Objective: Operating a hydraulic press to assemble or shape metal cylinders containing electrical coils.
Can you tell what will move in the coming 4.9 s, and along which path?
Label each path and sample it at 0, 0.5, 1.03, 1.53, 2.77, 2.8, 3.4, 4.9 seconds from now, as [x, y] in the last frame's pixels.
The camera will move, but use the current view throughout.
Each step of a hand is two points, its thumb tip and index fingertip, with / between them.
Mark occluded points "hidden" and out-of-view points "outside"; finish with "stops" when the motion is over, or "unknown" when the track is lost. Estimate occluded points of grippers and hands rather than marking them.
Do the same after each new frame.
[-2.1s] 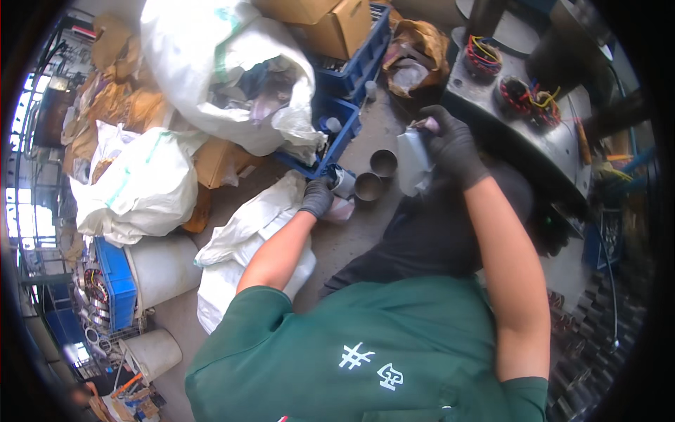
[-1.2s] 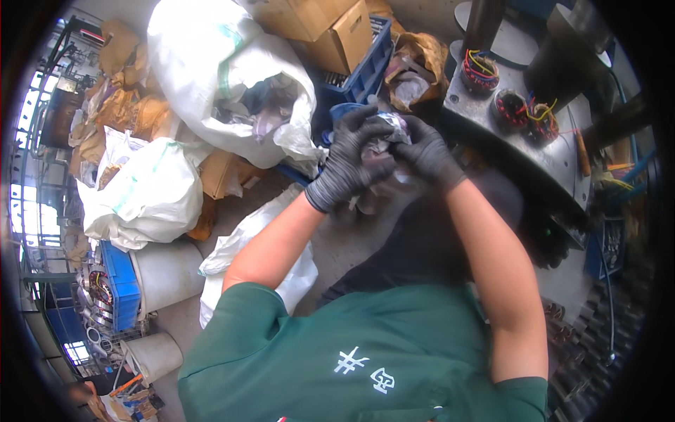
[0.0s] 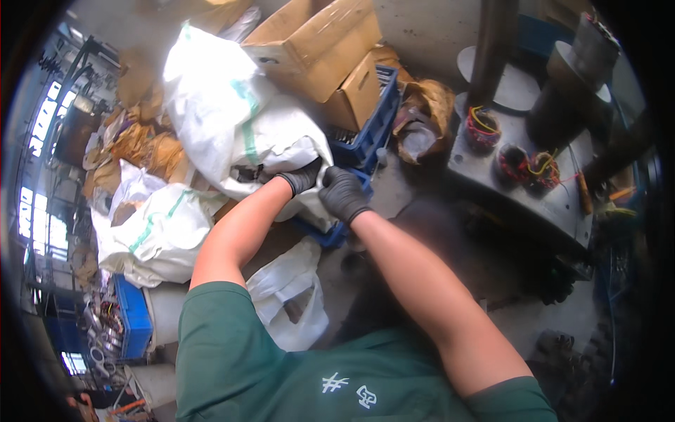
shiny steel cylinder sleeve: [353, 265] [353, 265] [354, 264] [378, 240] outside outside hidden hidden
blue press control lever: [613, 329] [613, 329] [613, 329] [613, 329] [637, 290] [638, 290] [636, 292] [590, 328]
left hand: [322, 168]/[317, 154] [316, 157]/[317, 144] [356, 273]/[347, 254] [354, 233]/[356, 218] unknown
right hand: [322, 187]/[322, 180] [362, 178]/[359, 169] [564, 293]/[574, 275] unknown

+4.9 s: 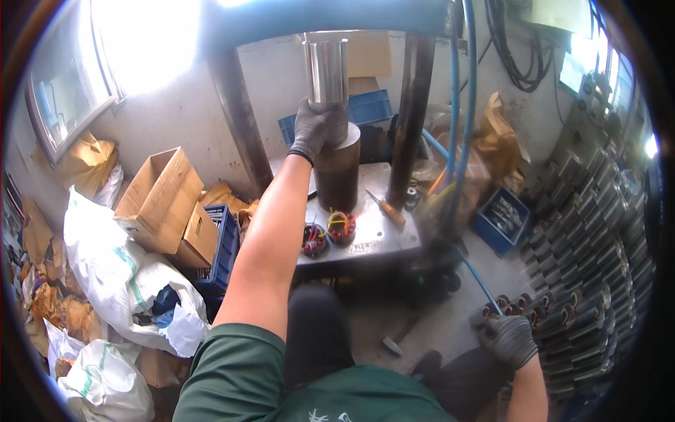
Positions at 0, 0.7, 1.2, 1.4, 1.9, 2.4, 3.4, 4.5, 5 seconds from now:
shiny steel cylinder sleeve: [327, 72] [327, 73] [327, 79] [327, 79] [327, 79] [328, 82] [329, 95] [331, 105] [332, 106]
blue press control lever: [480, 283] [478, 280] [477, 277] [483, 256] [483, 262] [477, 280] [476, 279] [478, 271] [478, 269]
left hand: [341, 104]/[324, 99] [344, 106]/[323, 98] [344, 108]/[322, 96] [345, 108]/[320, 93] [344, 110]/[318, 89] [344, 110]/[324, 93] [344, 104]/[322, 96] [351, 113]/[329, 103] [346, 112]/[331, 106]
right hand: [482, 337]/[492, 335] [487, 332]/[495, 334] [490, 331]/[488, 326] [513, 260]/[514, 251] [500, 295]/[506, 276] [486, 333]/[493, 336] [486, 331]/[492, 333] [500, 322]/[495, 314] [503, 316]/[497, 309]

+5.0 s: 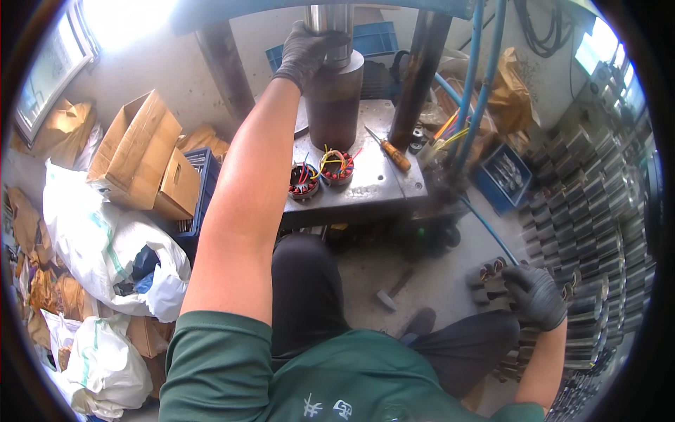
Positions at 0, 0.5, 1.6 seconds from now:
right hand: [512, 288]/[506, 279] [509, 292]/[502, 282] [519, 274]/[514, 265]

